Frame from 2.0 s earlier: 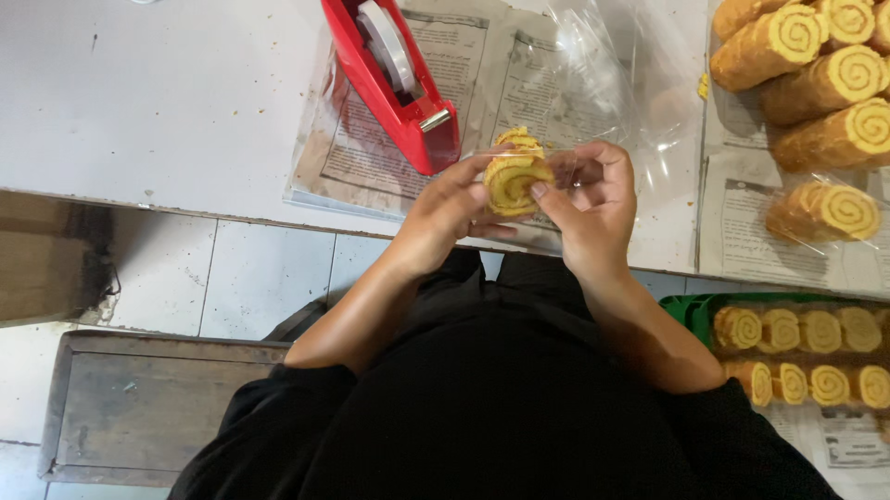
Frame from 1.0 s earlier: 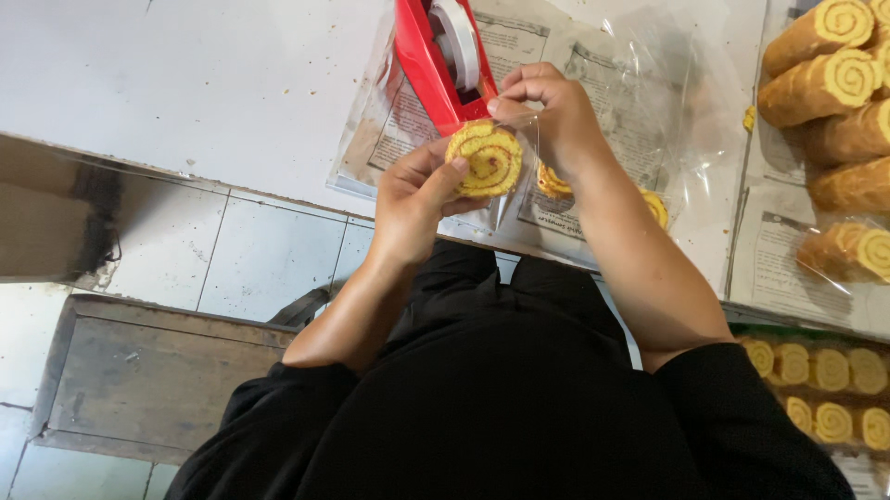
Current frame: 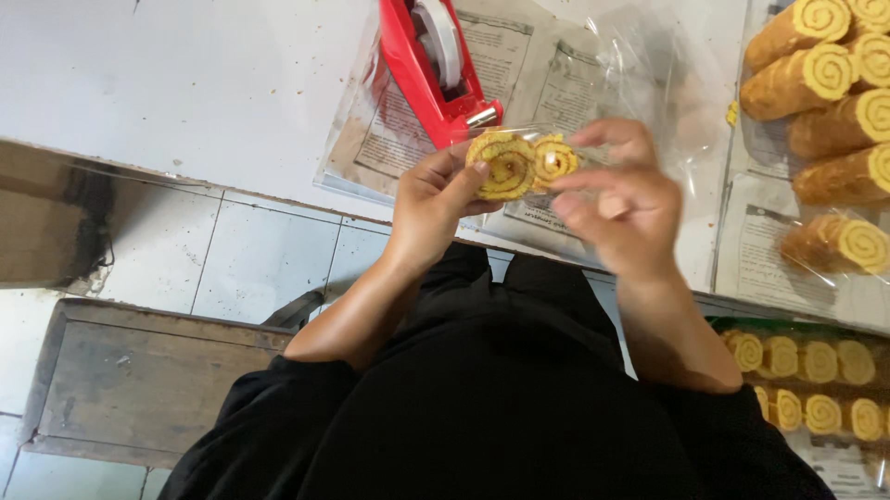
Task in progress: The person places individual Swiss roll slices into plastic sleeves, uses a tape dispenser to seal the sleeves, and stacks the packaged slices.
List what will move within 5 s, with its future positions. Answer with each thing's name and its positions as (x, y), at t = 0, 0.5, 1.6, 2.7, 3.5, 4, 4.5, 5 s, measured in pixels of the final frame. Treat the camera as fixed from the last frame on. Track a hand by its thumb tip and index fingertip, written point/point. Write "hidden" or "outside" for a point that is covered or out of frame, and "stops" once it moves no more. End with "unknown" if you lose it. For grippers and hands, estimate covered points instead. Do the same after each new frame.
Swiss roll slice in plastic sleeve: (501, 165) (545, 173) (657, 203) (640, 191) stops
Swiss roll slice: (555, 160) (555, 160) (555, 160) (555, 160) (555, 160) (540, 157) (552, 152) (584, 129)
clear plastic sleeve: hidden hidden hidden (651, 178) (558, 145) (490, 166) (491, 158) (490, 157)
left hand: (483, 163)/(485, 142) (523, 174)/(523, 151) (605, 174)/(594, 137) (563, 163)/(568, 140) (523, 140)/(543, 120) (488, 157)/(484, 133) (473, 149)/(480, 130) (481, 154)/(494, 113)
right hand: (555, 177)/(560, 170) (545, 156)/(572, 130) (648, 201)/(664, 172) (663, 137)/(664, 140) (577, 183)/(582, 168) (540, 191)/(541, 137) (546, 182)/(552, 117) (573, 156)/(591, 95)

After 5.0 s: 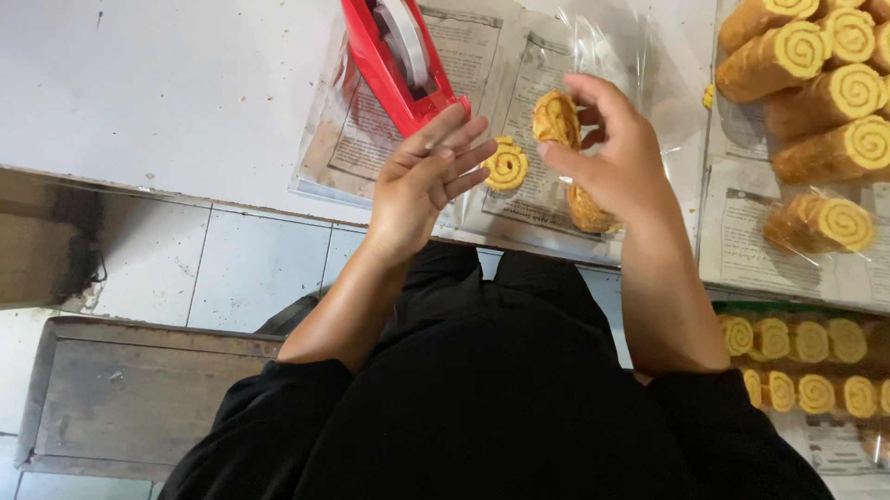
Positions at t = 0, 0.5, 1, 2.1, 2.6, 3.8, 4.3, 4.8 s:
Swiss roll slice: (555, 122) (509, 145) (504, 159) (527, 191) (517, 188) (516, 183) (529, 187) (526, 187)
clear plastic sleeve: (459, 156) (475, 135) (501, 176) (529, 221) (536, 217) (529, 203) (542, 187) (527, 187)
left hand: (449, 154)/(460, 111) (475, 165)/(488, 128) (474, 163)/(489, 139) (510, 181)/(518, 169) (513, 191)/(516, 169) (505, 183)/(512, 159) (515, 197)/(525, 151) (500, 190)/(522, 161)
right hand: (541, 151)/(557, 87) (482, 169)/(528, 110) (537, 154)/(555, 99) (539, 226)/(591, 174) (564, 214)/(597, 176) (539, 236)/(529, 238) (551, 193)/(557, 196) (537, 190)/(565, 187)

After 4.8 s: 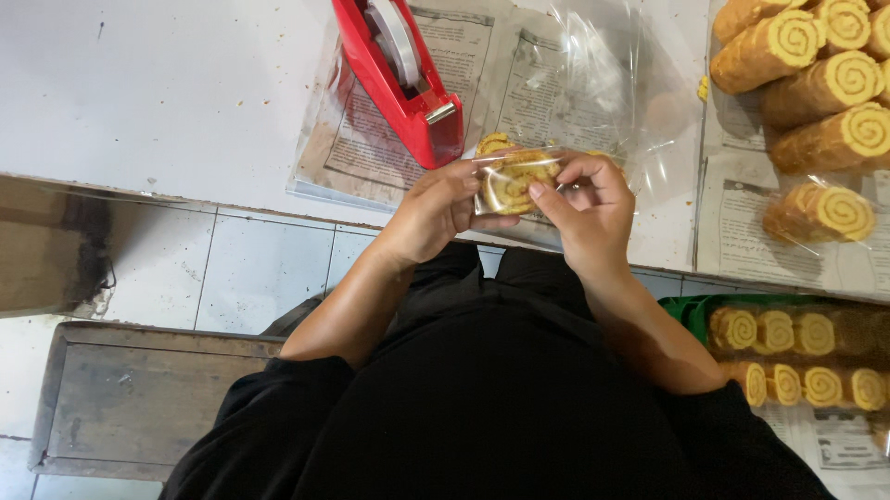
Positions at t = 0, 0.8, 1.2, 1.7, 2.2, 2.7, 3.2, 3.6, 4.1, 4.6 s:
Swiss roll slice: (517, 182) (424, 161) (427, 169) (450, 171) (506, 187) (550, 206) (593, 184) (605, 182) (652, 197) outside
stack of packaged roll slices: (589, 205) (589, 205) (589, 205) (589, 205) (589, 205) (589, 205) (589, 205) (607, 205) (650, 214) outside
clear plastic sleeve: (519, 182) (425, 156) (427, 166) (453, 167) (509, 185) (552, 204) (597, 182) (609, 181) (659, 196) outside
left hand: (492, 185)/(514, 156) (407, 166)/(417, 140) (408, 176)/(418, 147) (434, 175)/(445, 148) (502, 189)/(504, 163) (540, 212)/(546, 172) (570, 179)/(548, 133) (591, 194)/(578, 155) (643, 211)/(634, 176) outside
right hand: (528, 185)/(556, 181) (425, 88)/(434, 101) (445, 130)/(460, 133) (505, 141)/(512, 143) (513, 166)/(518, 159) (573, 163)/(575, 151) (621, 170)/(637, 149) (630, 194)/(645, 179) (662, 215)/(670, 194) outside

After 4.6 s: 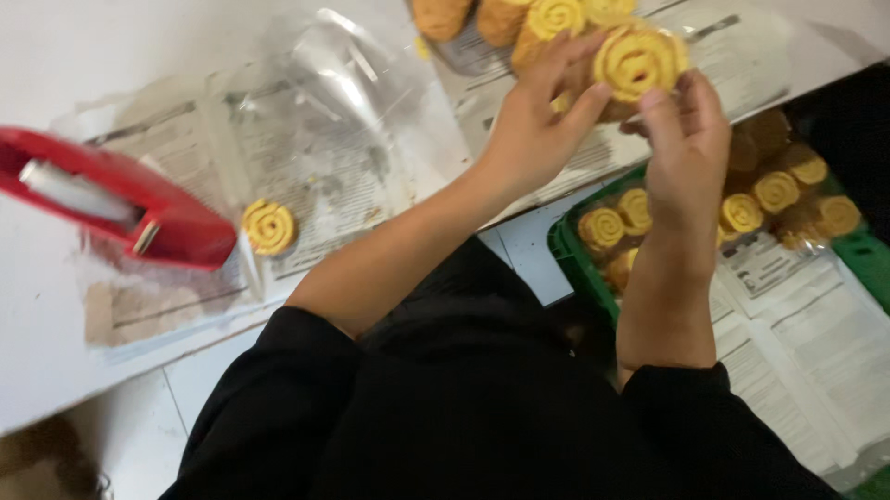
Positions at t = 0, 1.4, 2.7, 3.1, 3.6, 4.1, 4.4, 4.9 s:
Swiss roll slice: (637, 64) (634, 41) hidden hidden hidden hidden hidden hidden
Swiss roll slice: (268, 226) (268, 226) (268, 226) (268, 226) (281, 212) (291, 181) (306, 191) (299, 200)
stack of packaged roll slices: (629, 86) (629, 65) stops
clear plastic sleeve: hidden hidden (347, 160) (235, 192) (151, 199) (273, 202) (296, 211) (297, 236)
left hand: (598, 90)/(598, 38) (473, 113)/(474, 79) (267, 239)/(265, 223) (171, 188)/(173, 163) (155, 215)/(145, 218) (255, 189)/(275, 161) (268, 192)/(288, 171) (240, 189)/(303, 175)
right hand: (648, 93)/(643, 75) (560, 102)/(577, 76) (356, 137)/(359, 137) (247, 204)/(243, 199) (274, 253)/(261, 198) (270, 213)/(255, 145) (270, 174)/(279, 118) (307, 184)/(280, 191)

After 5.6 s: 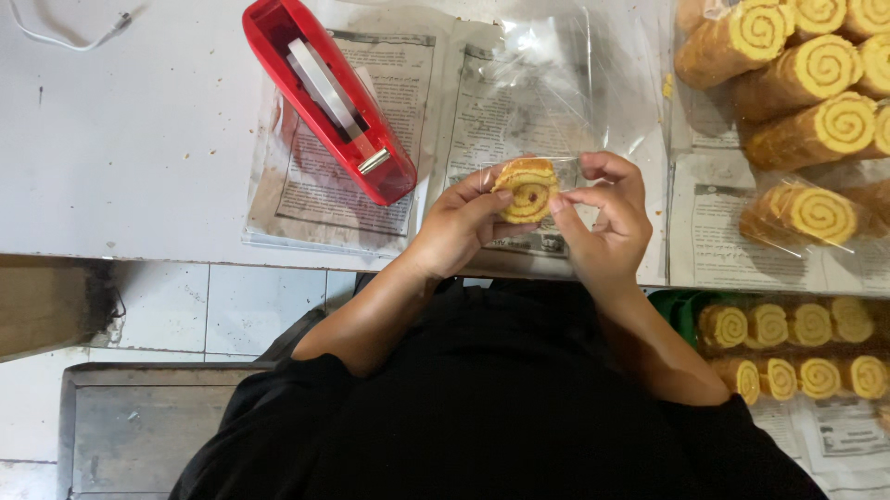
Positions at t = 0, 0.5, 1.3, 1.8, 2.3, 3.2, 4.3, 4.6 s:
Swiss roll slice: (524, 190) (517, 199) (365, 230) (381, 232) (425, 230) (510, 233) (546, 207) (546, 207)
clear plastic sleeve: (533, 187) (523, 197) (373, 222) (390, 227) (431, 226) (510, 229) (546, 207) (546, 207)
left hand: (511, 192)/(526, 165) (483, 186)/(517, 167) (353, 226)/(375, 203) (369, 229)/(382, 200) (431, 217)/(443, 202) (509, 223)/(513, 210) (708, 110)/(740, 94) (701, 109)/(688, 109)
right hand: (552, 195)/(560, 203) (534, 196)/(569, 190) (353, 152)/(362, 147) (375, 174)/(394, 177) (434, 228)/(438, 219) (529, 223)/(528, 206) (683, 163)/(702, 136) (714, 116)/(722, 87)

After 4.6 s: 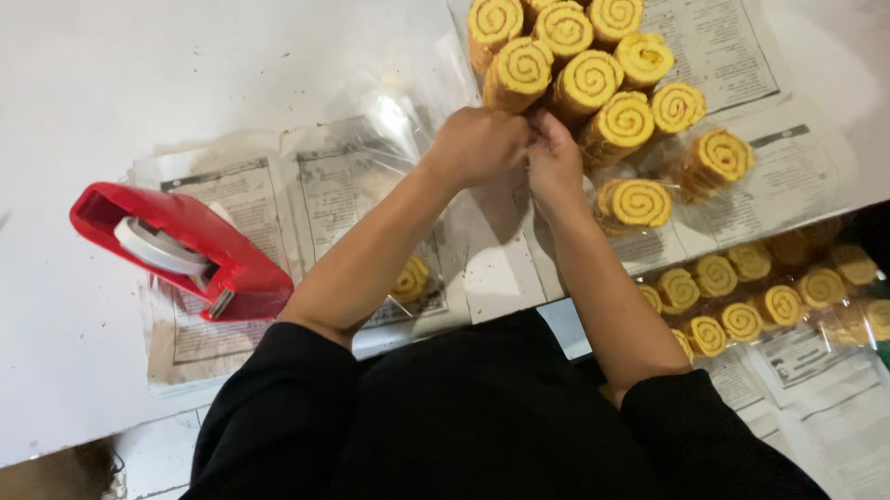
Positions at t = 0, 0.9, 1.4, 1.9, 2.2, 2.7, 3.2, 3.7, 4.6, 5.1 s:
stack of unwrapped roll slices: (517, 75) (519, 93) (375, 194) (340, 220) stops
stack of unwrapped roll slices: (494, 31) (494, 31) (494, 31) (494, 31) (494, 31) (495, 19) (480, 61) (309, 302) (248, 340) (248, 340)
clear plastic sleeve: hidden hidden hidden hidden hidden hidden hidden hidden (410, 185) (394, 220)
left hand: (519, 139)/(510, 142) (484, 127)/(496, 87) (358, 238)/(343, 196) (327, 268)/(320, 245) (443, 211)/(447, 188) outside/(475, 5) (433, 62)/(475, 71) (282, 328)/(294, 281) (279, 328)/(259, 291) (296, 286)/(299, 238)
right hand: (532, 141)/(525, 118) (502, 131)/(529, 104) (402, 238)/(396, 204) (398, 247)/(377, 221) (497, 158)/(490, 124) (491, 86)/(499, 46) (486, 125)/(485, 89) (373, 348)/(361, 270) (404, 202)/(413, 193) (382, 221)/(389, 227)

